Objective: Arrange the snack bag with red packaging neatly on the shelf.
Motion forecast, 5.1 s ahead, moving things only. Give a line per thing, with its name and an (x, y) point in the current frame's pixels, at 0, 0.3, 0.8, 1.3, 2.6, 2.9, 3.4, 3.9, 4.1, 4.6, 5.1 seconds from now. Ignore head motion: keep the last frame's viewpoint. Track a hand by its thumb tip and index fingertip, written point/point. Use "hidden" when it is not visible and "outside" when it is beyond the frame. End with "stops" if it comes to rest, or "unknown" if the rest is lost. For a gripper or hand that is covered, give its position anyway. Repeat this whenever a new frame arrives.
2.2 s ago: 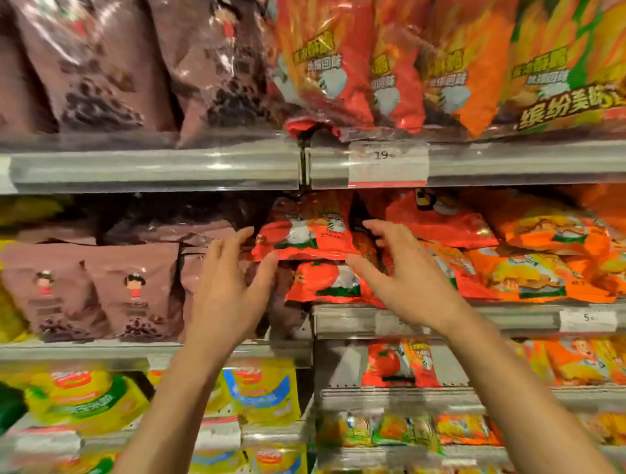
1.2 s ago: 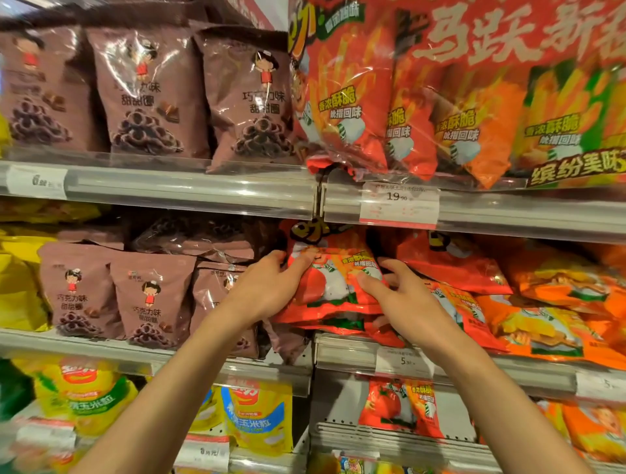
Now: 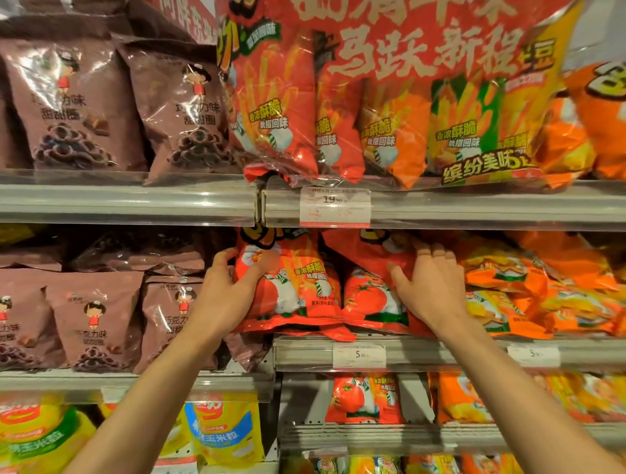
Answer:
red tomato snack bag: (289, 279) (286, 276) (282, 275) (287, 276) (217, 300) (214, 300) (213, 300) (214, 300) (218, 300) (220, 300) (282, 290)
red tomato snack bag: (308, 329) (308, 329) (308, 329) (308, 329) (302, 298) (304, 297) (297, 283) (301, 272) (300, 273) (300, 268) hidden
red tomato snack bag: (377, 252) (371, 256) (365, 263) (395, 258) (406, 265) stops
left hand: (270, 253)/(239, 245) (266, 252)/(239, 246) (264, 252)/(235, 247) (270, 250)/(243, 244) (186, 293)/(170, 267) (177, 287)/(163, 263) (170, 284)/(160, 259) (175, 286)/(163, 262) (178, 286)/(168, 264) (180, 289)/(169, 263) (262, 278)/(242, 248)
right hand: (394, 266)/(423, 257) (381, 269)/(401, 249) (355, 282)/(383, 245) (377, 265)/(422, 251) (285, 274)/(319, 264) (282, 268)/(316, 283) (279, 269)/(313, 258) (285, 257)/(333, 231) (286, 274)/(316, 289) (290, 262)/(332, 246) (315, 247)/(313, 244)

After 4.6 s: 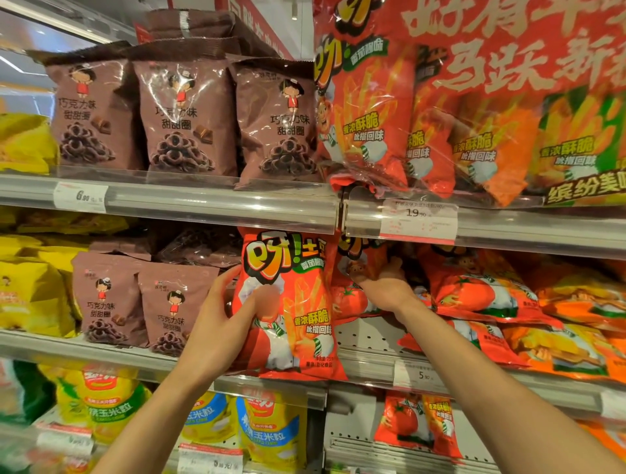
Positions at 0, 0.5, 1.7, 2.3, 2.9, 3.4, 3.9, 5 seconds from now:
red tomato snack bag: (288, 303) (345, 299) (365, 293) (359, 291) stops
red tomato snack bag: (479, 288) (479, 288) (479, 288) (479, 288) (479, 288) (481, 290) (476, 290) (464, 322)
left hand: (257, 288)/(248, 263) (334, 286)/(315, 255) (356, 298)/(331, 264) (347, 372)/(347, 353) (443, 368)/(439, 350) (493, 285)/(444, 271) (479, 288)/(443, 260) (471, 298)/(439, 278)
right hand: (351, 271)/(393, 258) (383, 259)/(379, 255) (383, 292)/(402, 260) (481, 414)/(473, 400) (610, 399)/(598, 387) (560, 314)/(553, 297) (559, 299)/(552, 291) (519, 330)/(527, 296)

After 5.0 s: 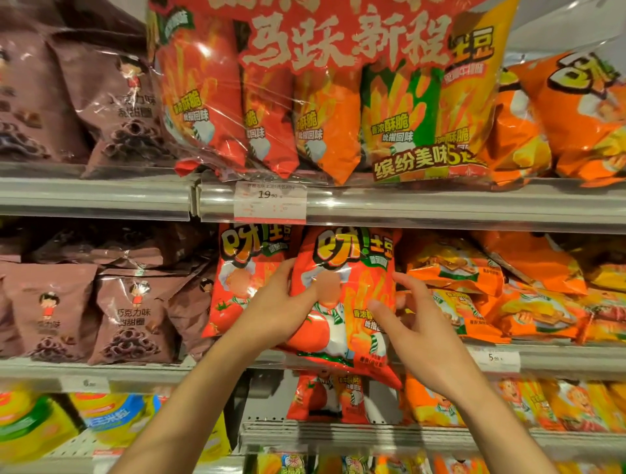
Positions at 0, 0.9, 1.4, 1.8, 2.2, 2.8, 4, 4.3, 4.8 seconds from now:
red tomato snack bag: (344, 298) (255, 301) (252, 299) (250, 299) (252, 295) (256, 296) (319, 290) (330, 277) (335, 278)
red tomato snack bag: hidden (347, 297) (344, 295) (353, 283) (339, 269) (339, 269) hidden hidden hidden
left hand: (331, 274)/(315, 258) (232, 287)/(228, 278) (225, 285)/(224, 275) (220, 278)/(219, 270) (224, 277)/(222, 267) (230, 280)/(227, 271) (307, 278)/(287, 262) (273, 281)/(258, 258) (283, 307)/(259, 262)
right hand: (371, 301)/(389, 269) (317, 279)/(369, 267) (317, 278)/(358, 255) (345, 266)/(365, 249) (335, 258)/(366, 237) (337, 269)/(358, 270) (324, 263)/(341, 256) (339, 249)/(366, 231) (306, 293)/(350, 254)

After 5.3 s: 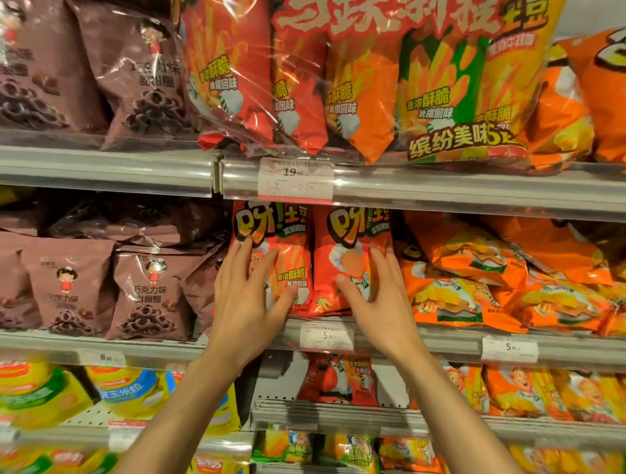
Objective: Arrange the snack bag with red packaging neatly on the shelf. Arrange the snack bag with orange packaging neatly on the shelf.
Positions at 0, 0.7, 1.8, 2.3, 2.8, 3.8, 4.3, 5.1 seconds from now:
orange snack bag: (466, 249) (466, 249) (499, 255) (487, 254) (483, 256) (493, 262) (502, 283) (396, 283)
orange snack bag: (550, 249) (550, 249) (550, 249) (529, 243) (536, 252) (550, 250) (557, 252) (557, 252)
left hand: (294, 287)/(275, 249) (334, 366)/(328, 339) (471, 268)/(438, 254) (481, 245)/(435, 232) (475, 247)/(435, 231) (466, 260)/(442, 239) (489, 275)/(447, 252) (391, 260)/(342, 240)
right hand: (339, 274)/(372, 240) (455, 393)/(450, 380) (589, 311)/(575, 301) (547, 262)/(581, 244) (561, 272)/(571, 240) (560, 256)/(565, 250) (525, 272)/(523, 260) (441, 262)/(467, 254)

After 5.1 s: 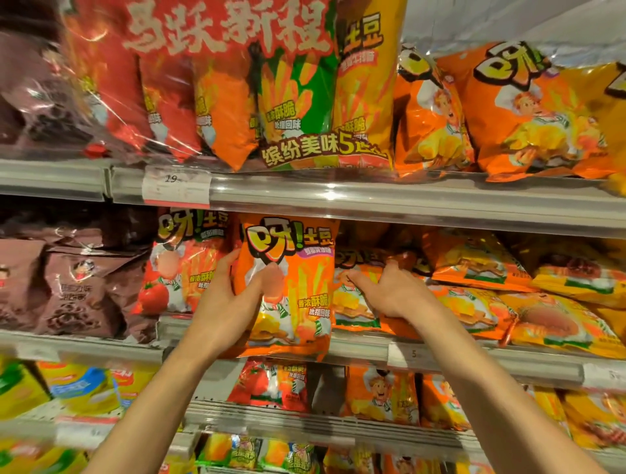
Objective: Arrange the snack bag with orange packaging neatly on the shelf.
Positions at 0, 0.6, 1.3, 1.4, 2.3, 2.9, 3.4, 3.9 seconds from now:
orange snack bag: (284, 285) (279, 285) (281, 284) (282, 284) (340, 280) (353, 274) stops
orange snack bag: (367, 291) (357, 269) (359, 261) (357, 256) hidden hidden hidden hidden
left hand: (270, 262)/(241, 243) (262, 261)/(234, 241) (265, 262)/(239, 242) (268, 262)/(242, 243) (331, 254)/(298, 237) (298, 298)/(295, 267) (307, 292)/(300, 266) (342, 345)/(341, 321)
right hand: (349, 267)/(389, 260) (350, 260)/(386, 246) (355, 261)/(378, 259) (358, 258)/(381, 252) (373, 239)/(359, 259) (346, 279)/(379, 241) (357, 277)/(377, 246) (451, 372)/(446, 363)

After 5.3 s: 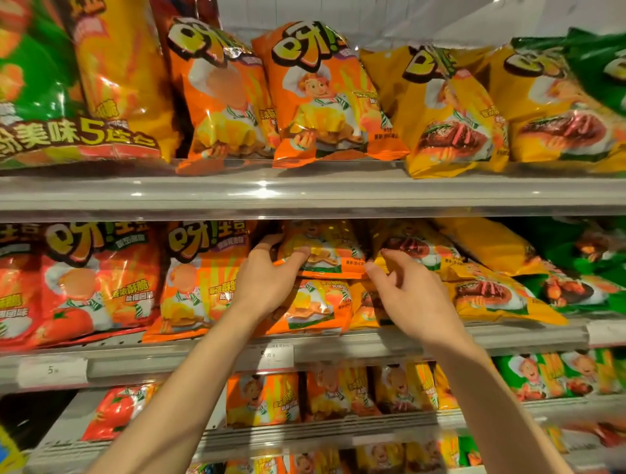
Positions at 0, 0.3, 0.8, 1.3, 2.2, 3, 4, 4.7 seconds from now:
orange snack bag: (321, 249) (313, 264) (308, 286) (227, 301) (181, 303) (191, 298) (261, 293) (288, 274)
orange snack bag: (308, 305) (308, 305) (308, 305) (308, 305) (302, 274) (299, 263) hidden hidden
left hand: (306, 245)/(282, 233) (288, 263)/(276, 248) (279, 249)/(268, 246) (209, 270)/(196, 254) (156, 270)/(137, 251) (166, 269)/(148, 250) (246, 272)/(225, 246) (237, 301)/(205, 259)
right hand: (371, 258)/(384, 241) (362, 250)/(369, 247) (335, 268)/(344, 259) (293, 272)/(309, 260) (290, 263)/(318, 251) (289, 264)/(323, 252) (270, 259)/(306, 244) (261, 285)/(302, 239)

